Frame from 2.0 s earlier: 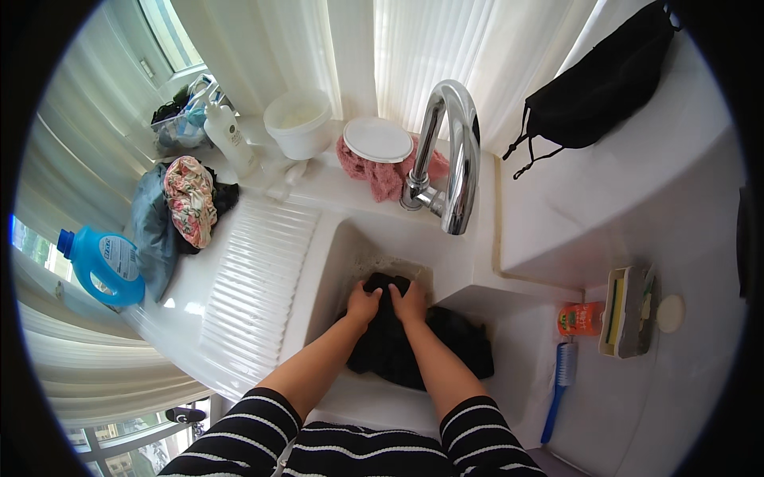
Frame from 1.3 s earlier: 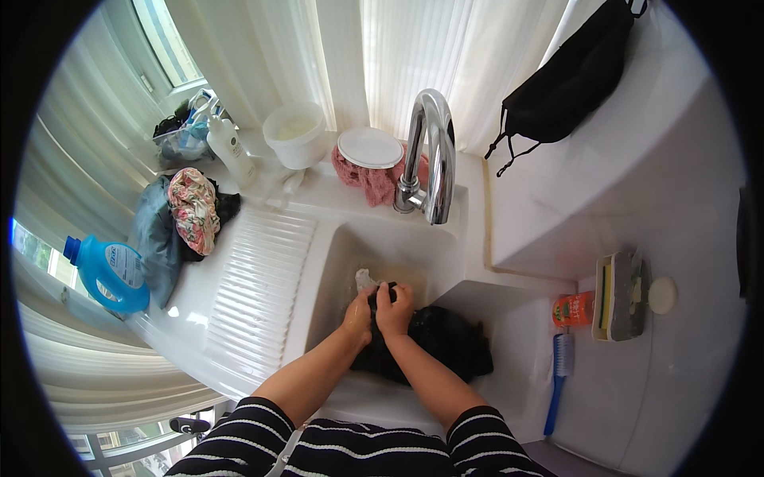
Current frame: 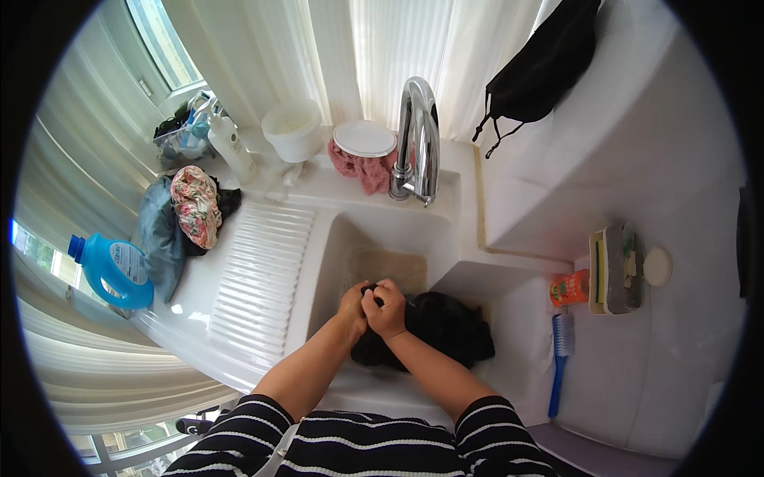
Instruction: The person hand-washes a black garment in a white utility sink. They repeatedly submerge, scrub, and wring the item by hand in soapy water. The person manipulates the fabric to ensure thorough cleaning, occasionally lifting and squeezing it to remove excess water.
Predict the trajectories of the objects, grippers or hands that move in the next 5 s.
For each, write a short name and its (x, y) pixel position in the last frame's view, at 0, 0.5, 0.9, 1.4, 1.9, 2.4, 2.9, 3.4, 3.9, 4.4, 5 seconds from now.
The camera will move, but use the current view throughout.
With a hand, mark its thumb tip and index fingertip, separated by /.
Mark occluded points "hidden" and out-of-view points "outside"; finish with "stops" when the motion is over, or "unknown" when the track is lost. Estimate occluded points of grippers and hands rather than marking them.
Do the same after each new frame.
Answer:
black garment: (427, 330) (396, 335) (427, 325) (430, 337) (432, 337) (424, 339) (412, 340) (397, 329) (426, 327) (431, 339) (428, 338)
left hand: (363, 276)/(377, 284) (367, 276)/(350, 278) (369, 266)/(376, 274) (377, 277)/(386, 284) (382, 292)/(393, 300) (370, 282)/(379, 293) (378, 294)/(388, 302) (371, 276)/(351, 280) (372, 264)/(380, 274) (386, 294)/(393, 301) (367, 286)/(380, 291)
right hand: (366, 292)/(371, 296) (382, 275)/(392, 273) (352, 290)/(363, 288) (390, 283)/(393, 283) (393, 289)/(394, 296) (352, 310)/(364, 319) (384, 288)/(394, 294) (395, 266)/(404, 269) (380, 278)/(385, 289) (367, 301)/(379, 311) (359, 311)/(371, 322)

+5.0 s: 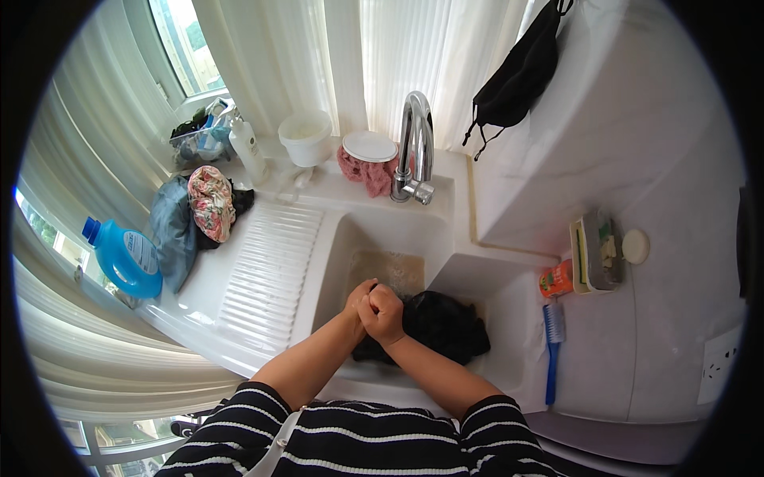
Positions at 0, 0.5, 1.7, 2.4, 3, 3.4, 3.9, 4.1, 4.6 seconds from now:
black garment: (430, 327) (404, 321) (403, 328) (430, 323) (432, 324) (433, 325) (405, 318) (406, 332) (403, 314)
left hand: (373, 279)/(384, 286) (380, 272)/(389, 282) (380, 290)/(366, 269) (381, 275)/(390, 279) (377, 279)/(387, 291) (385, 280)/(397, 285) (376, 256)/(381, 270) (381, 288)/(358, 281) (369, 278)/(366, 270)
right hand: (367, 296)/(378, 308) (414, 265)/(414, 275) (389, 293)/(405, 269) (384, 277)/(389, 283) (380, 285)/(388, 289) (379, 280)/(389, 285) (405, 251)/(411, 263) (387, 277)/(398, 282) (415, 260)/(402, 261)

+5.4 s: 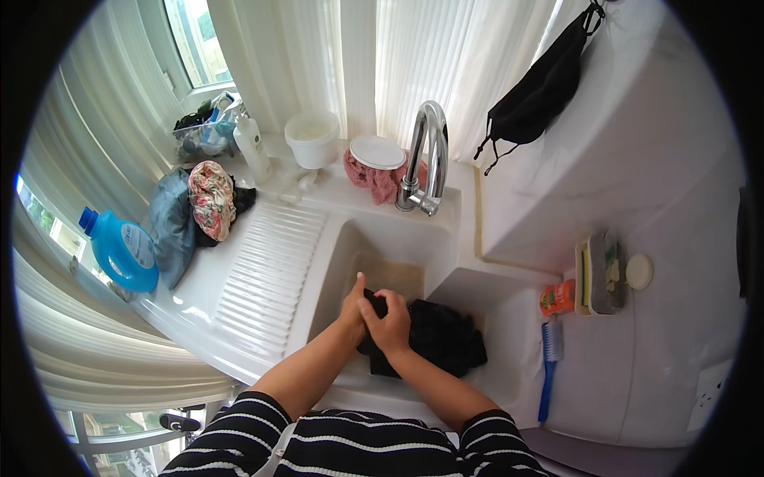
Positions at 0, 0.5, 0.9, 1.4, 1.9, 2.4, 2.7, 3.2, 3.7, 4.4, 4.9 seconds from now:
black garment: (427, 336) (425, 335) (407, 339) (396, 334) (429, 333) (430, 338) (430, 339) (424, 337) (405, 333) (397, 327) (399, 324)
left hand: (359, 275)/(374, 291) (371, 282)/(374, 294) (369, 273)/(379, 291) (364, 279)/(353, 281) (373, 272)/(378, 282) (373, 288)/(383, 299) (376, 288)/(387, 301) (381, 288)/(391, 294) (364, 273)/(386, 292) (357, 281)/(360, 291) (352, 275)/(335, 267)
right hand: (365, 300)/(378, 294) (384, 288)/(388, 295) (389, 283)/(393, 287) (386, 282)/(396, 276) (380, 294)/(391, 302) (372, 313)/(381, 321) (376, 301)/(387, 310) (391, 283)/(398, 292) (411, 265)/(404, 272) (394, 353)/(396, 331) (413, 301)/(423, 281)

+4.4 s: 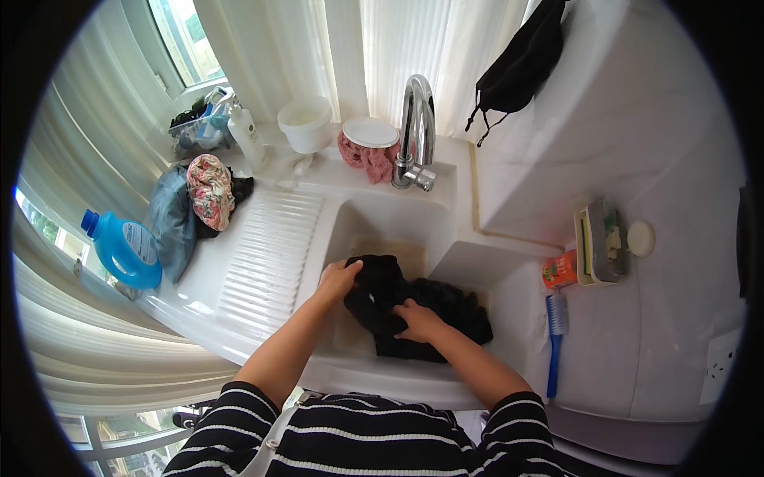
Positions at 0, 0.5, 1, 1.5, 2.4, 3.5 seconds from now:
black garment: (400, 306) (401, 303) (401, 312) (399, 314) (431, 314) (401, 305)
left hand: (358, 262)/(361, 272) (352, 256)/(335, 249) (380, 277)/(376, 256) (376, 244)/(369, 253) (383, 264)/(390, 275) (371, 246)/(365, 250)
right hand: (398, 334)/(399, 311) (415, 280)/(424, 259) (383, 281)/(392, 265) (384, 260)/(396, 259) (396, 269)/(400, 277) (404, 250)/(412, 257)

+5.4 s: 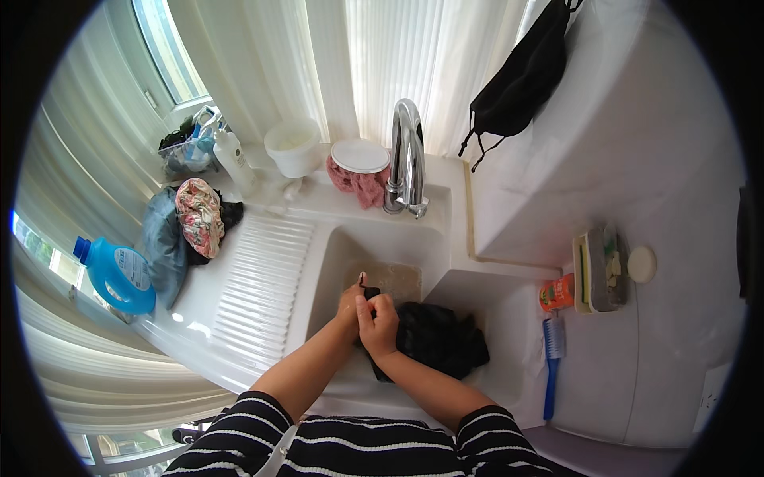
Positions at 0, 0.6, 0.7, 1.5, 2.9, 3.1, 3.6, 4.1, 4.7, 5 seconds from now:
black garment: (427, 337) (393, 334) (395, 335) (406, 336) (404, 336) (406, 340) (407, 344) (402, 341) (394, 337) (380, 333)
left hand: (376, 292)/(375, 293) (374, 296)/(369, 273) (376, 298)/(370, 275) (373, 273)/(384, 283) (388, 280)/(370, 277) (376, 293)/(348, 280) (369, 328)/(379, 313) (366, 313)/(373, 310) (382, 298)/(378, 310) (353, 298)/(352, 309)
right hand: (367, 293)/(377, 305) (380, 295)/(392, 274) (379, 296)/(391, 274) (389, 295)/(400, 292) (413, 254)/(404, 268) (398, 265)/(383, 273) (395, 321)/(398, 321) (420, 338)/(418, 333) (396, 341)/(400, 323) (430, 345)/(432, 334)

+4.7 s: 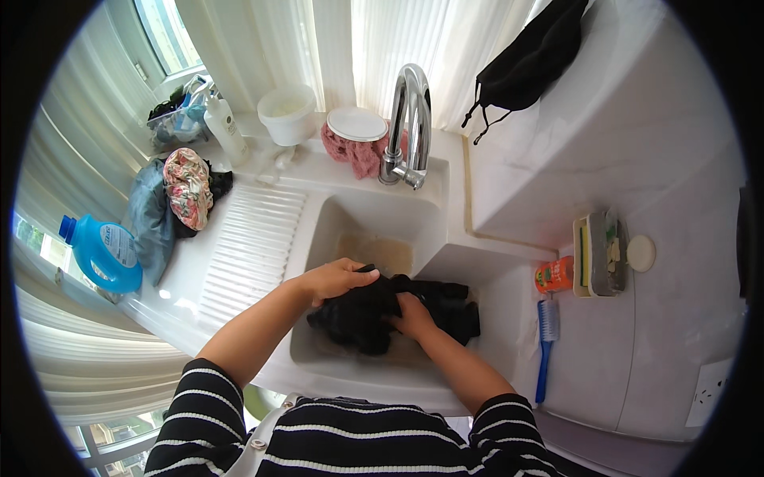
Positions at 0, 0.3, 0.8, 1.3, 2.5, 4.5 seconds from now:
black garment: (384, 312) (371, 308) (383, 310) (383, 319) (405, 316) (381, 321)
left hand: (373, 272)/(369, 284) (343, 271)/(341, 283) (357, 268)/(348, 266) (359, 287)/(357, 274) (369, 262)/(379, 277) (366, 278)/(352, 262)
right hand: (386, 317)/(390, 299) (422, 321)/(423, 309) (421, 269)/(424, 272) (373, 293)/(380, 272) (370, 277)/(373, 287) (377, 277)/(386, 274)

